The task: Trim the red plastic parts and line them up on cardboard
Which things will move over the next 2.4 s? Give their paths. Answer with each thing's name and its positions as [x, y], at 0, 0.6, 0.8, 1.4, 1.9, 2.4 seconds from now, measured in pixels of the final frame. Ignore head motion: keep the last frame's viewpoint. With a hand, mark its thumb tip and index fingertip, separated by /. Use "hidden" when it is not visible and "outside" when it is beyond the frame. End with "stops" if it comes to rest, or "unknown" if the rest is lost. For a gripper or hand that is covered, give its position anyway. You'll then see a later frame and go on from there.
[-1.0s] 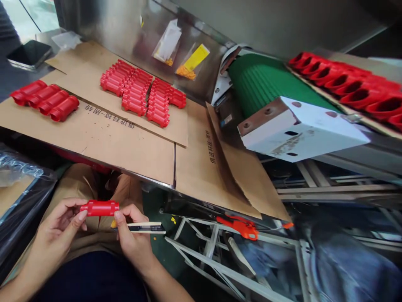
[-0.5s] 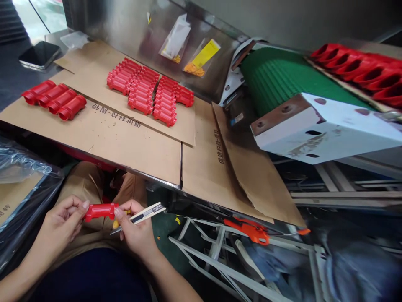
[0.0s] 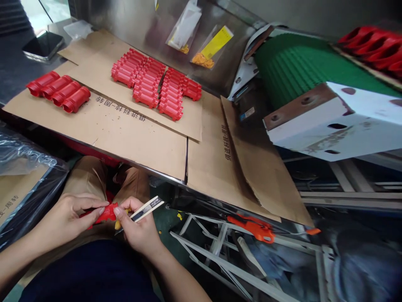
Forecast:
red plastic tube part: [102, 214] [101, 212] [101, 212] [101, 209] [104, 202] [106, 197]
white utility knife: [140, 214] [141, 215] [141, 217] [142, 214] [146, 221] [144, 228]
left hand: [103, 208]/[115, 206] [103, 209]/[115, 206] [105, 209]/[115, 209] [100, 208]/[112, 202] [100, 202]/[98, 185] [100, 192]/[98, 182]

